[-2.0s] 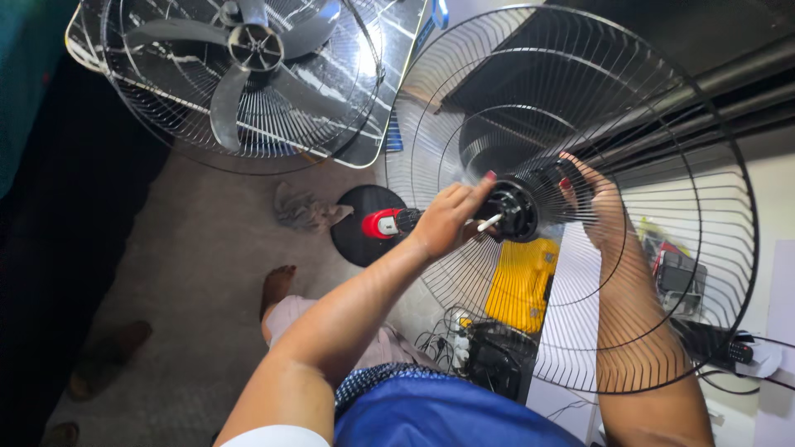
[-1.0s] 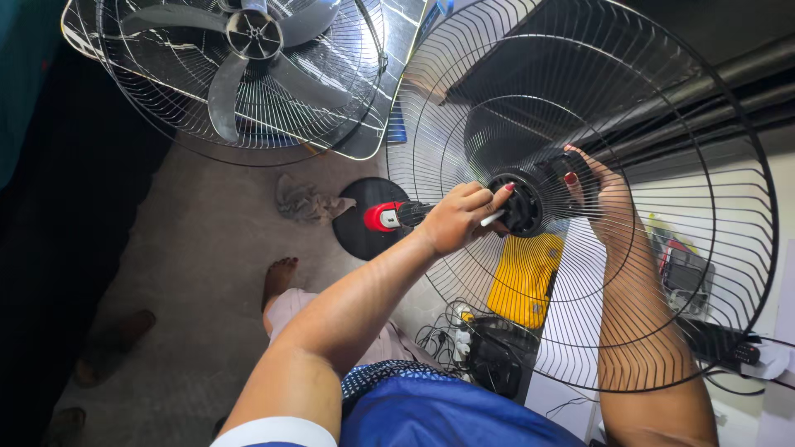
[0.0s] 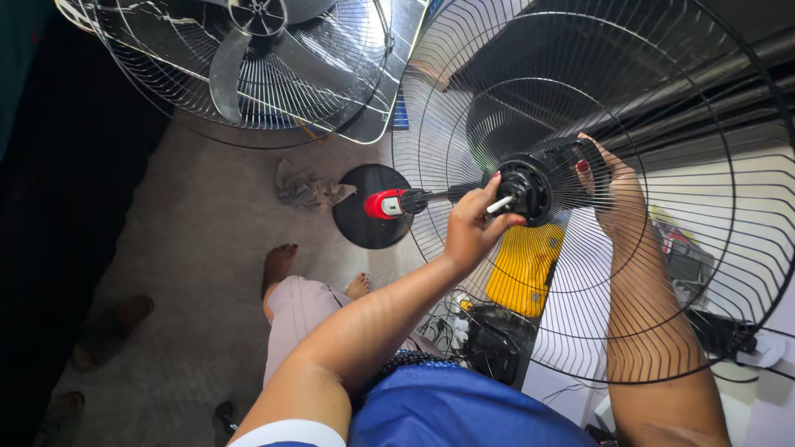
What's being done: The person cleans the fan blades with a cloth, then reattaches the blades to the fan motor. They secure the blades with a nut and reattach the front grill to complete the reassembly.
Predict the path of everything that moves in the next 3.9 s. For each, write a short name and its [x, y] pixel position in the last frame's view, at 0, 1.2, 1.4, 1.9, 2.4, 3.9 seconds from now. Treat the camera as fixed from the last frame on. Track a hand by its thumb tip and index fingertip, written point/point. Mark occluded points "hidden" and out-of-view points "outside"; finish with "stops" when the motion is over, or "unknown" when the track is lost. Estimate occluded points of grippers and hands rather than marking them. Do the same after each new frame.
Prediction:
left hand: [520, 222]/[497, 173] [509, 211]/[526, 166] [505, 210]/[527, 165] [520, 223]/[493, 162] [523, 214]/[500, 171] [513, 219]/[504, 165]
right hand: [592, 152]/[582, 144] [578, 160]/[578, 140] [579, 162]/[577, 143] [578, 160]/[576, 142] [579, 158]/[576, 142] [583, 153]/[576, 142]

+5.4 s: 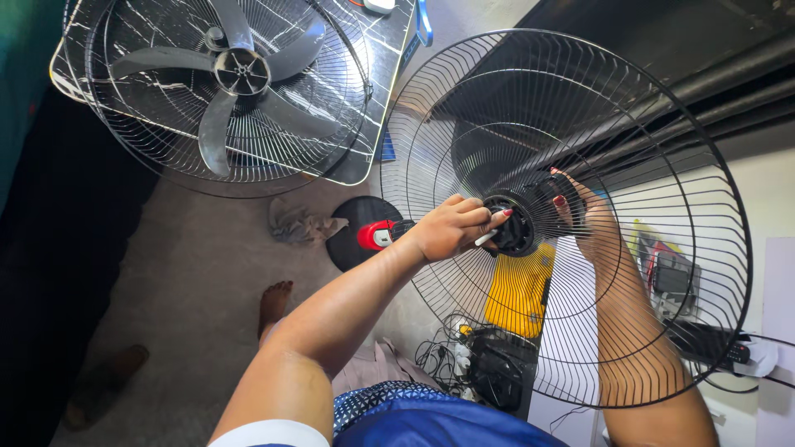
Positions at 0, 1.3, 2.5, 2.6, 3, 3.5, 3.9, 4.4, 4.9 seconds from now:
left hand: [488, 240]/[510, 212] [508, 248]/[490, 210] [503, 255]/[507, 218] [504, 253]/[506, 217] [518, 243]/[492, 206] [520, 240]/[486, 209] [523, 245]/[493, 212] [521, 259]/[502, 214] [514, 255]/[508, 209]
right hand: [553, 198]/[552, 180] [555, 199]/[555, 175] [567, 191]/[564, 173] [566, 192]/[562, 174] [559, 194]/[556, 177] [563, 191]/[557, 174] [562, 199]/[562, 175] [570, 198]/[568, 178] [568, 197]/[563, 179]

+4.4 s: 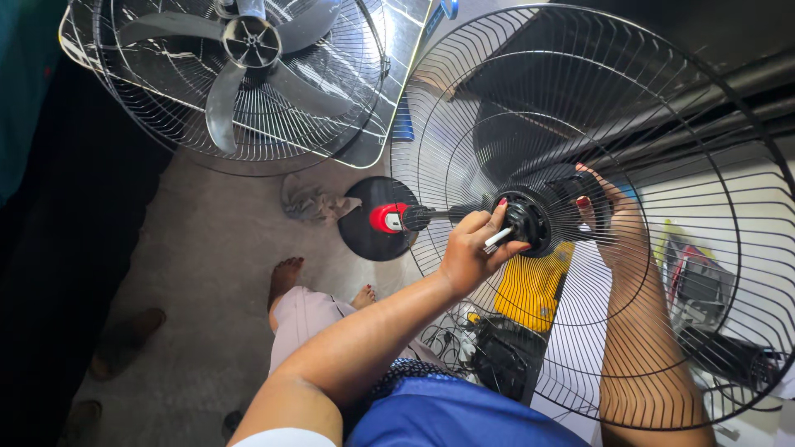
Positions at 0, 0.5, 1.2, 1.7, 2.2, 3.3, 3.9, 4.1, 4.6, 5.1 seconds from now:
black plastic grill locking nut: [518, 222] [516, 218] [498, 211] [481, 214] stops
red and black pedestal fan with rear grill: [540, 211] [538, 208] [521, 199] [508, 182] [500, 200] [491, 204] [498, 203] [498, 206] [508, 204] [509, 202]
left hand: [524, 250]/[506, 202] [517, 246]/[512, 196] [492, 239]/[494, 187] [469, 236]/[461, 202] [366, 256]/[371, 247] [371, 112]/[383, 48] [365, 115]/[381, 83] [363, 172]/[368, 166] [296, 216]/[306, 210] [281, 234]/[290, 230]
right hand: [582, 187]/[582, 166] [580, 186]/[577, 167] [572, 171]/[564, 156] [565, 180]/[574, 148] [558, 353]/[539, 323] [570, 368]/[578, 356] [563, 371]/[571, 356] [559, 370]/[565, 358] [538, 371]/[553, 361] [472, 369]/[505, 377]

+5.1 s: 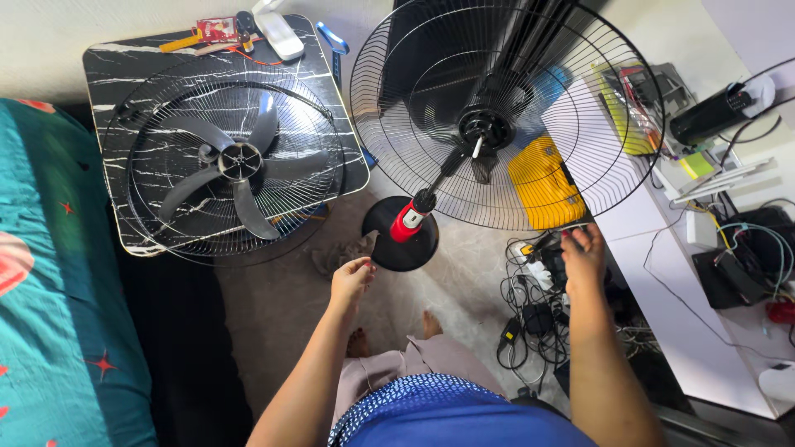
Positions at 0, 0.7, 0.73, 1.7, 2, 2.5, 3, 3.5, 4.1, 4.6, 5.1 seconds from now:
left hand: [368, 264]/[370, 258] [460, 190]/[458, 186] [465, 183]/[462, 179] [406, 241]/[408, 238] [327, 291]/[332, 288] [303, 293]/[310, 293] [324, 283]/[330, 283] [364, 265]/[369, 266] [361, 257]/[366, 254] [283, 263]/[289, 258] [172, 248]/[183, 247]
right hand: [563, 237]/[587, 224] [563, 216]/[555, 214] [563, 216]/[555, 213] [510, 253]/[504, 249] [476, 269]/[471, 265] [457, 285]/[453, 279] [488, 304]/[482, 297] [504, 292]/[496, 285] [481, 239]/[473, 237] [392, 220]/[386, 220] [282, 206]/[283, 205]

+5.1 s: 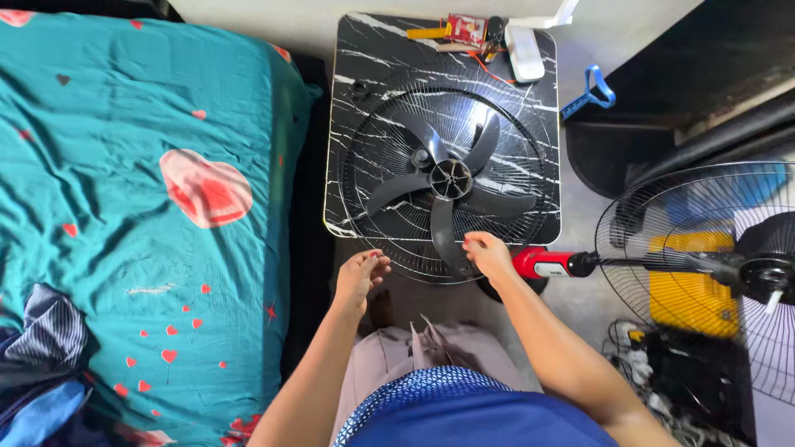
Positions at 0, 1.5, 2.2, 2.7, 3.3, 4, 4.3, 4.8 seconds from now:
black five-blade fan propeller: [451, 179] [440, 227] [509, 344] [496, 407] [427, 306] [429, 298] [455, 329] [529, 406]
light grey cloth: [495, 302] [495, 302] [495, 302] [495, 302] [495, 302] [487, 309] [539, 378] outside
left hand: [374, 255]/[380, 254] [418, 246]/[421, 232] [488, 375]/[502, 359] [486, 436]/[485, 418] [428, 327]/[426, 312] [428, 319]/[426, 306] [454, 353]/[451, 339] outside/[529, 430]
right hand: [467, 240]/[465, 235] [461, 275]/[460, 263] [528, 405]/[537, 394] [583, 434]/[579, 429] [476, 305]/[476, 302] [482, 285]/[483, 289] [555, 340]/[550, 332] outside

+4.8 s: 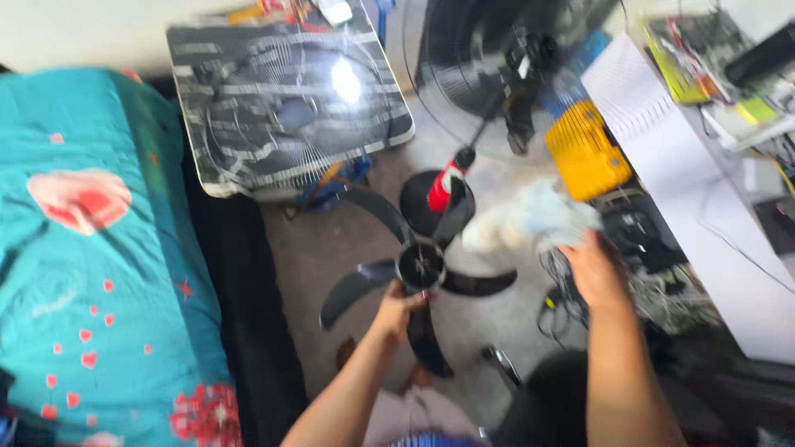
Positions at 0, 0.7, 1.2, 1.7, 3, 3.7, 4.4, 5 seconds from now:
black five-blade fan propeller: [421, 266] [434, 247] [406, 221] [402, 195] [386, 192] [384, 182] [367, 179] [401, 190]
light grey cloth: [534, 217] [455, 189] [372, 91] [415, 76] [410, 73] [367, 11] [448, 103] [399, 29]
left hand: [428, 295]/[421, 279] [438, 291]/[433, 271] [404, 257]/[409, 245] [395, 227]/[396, 214] [368, 224]/[386, 210] [380, 214]/[386, 202] [361, 212]/[366, 199] [416, 220]/[415, 208]
right hand: [590, 229]/[572, 216] [457, 248]/[457, 242] [432, 226]/[438, 223] [487, 192]/[477, 185] [445, 180]/[447, 171] [398, 210]/[413, 191] [477, 222]/[480, 208] [411, 196]/[430, 170]

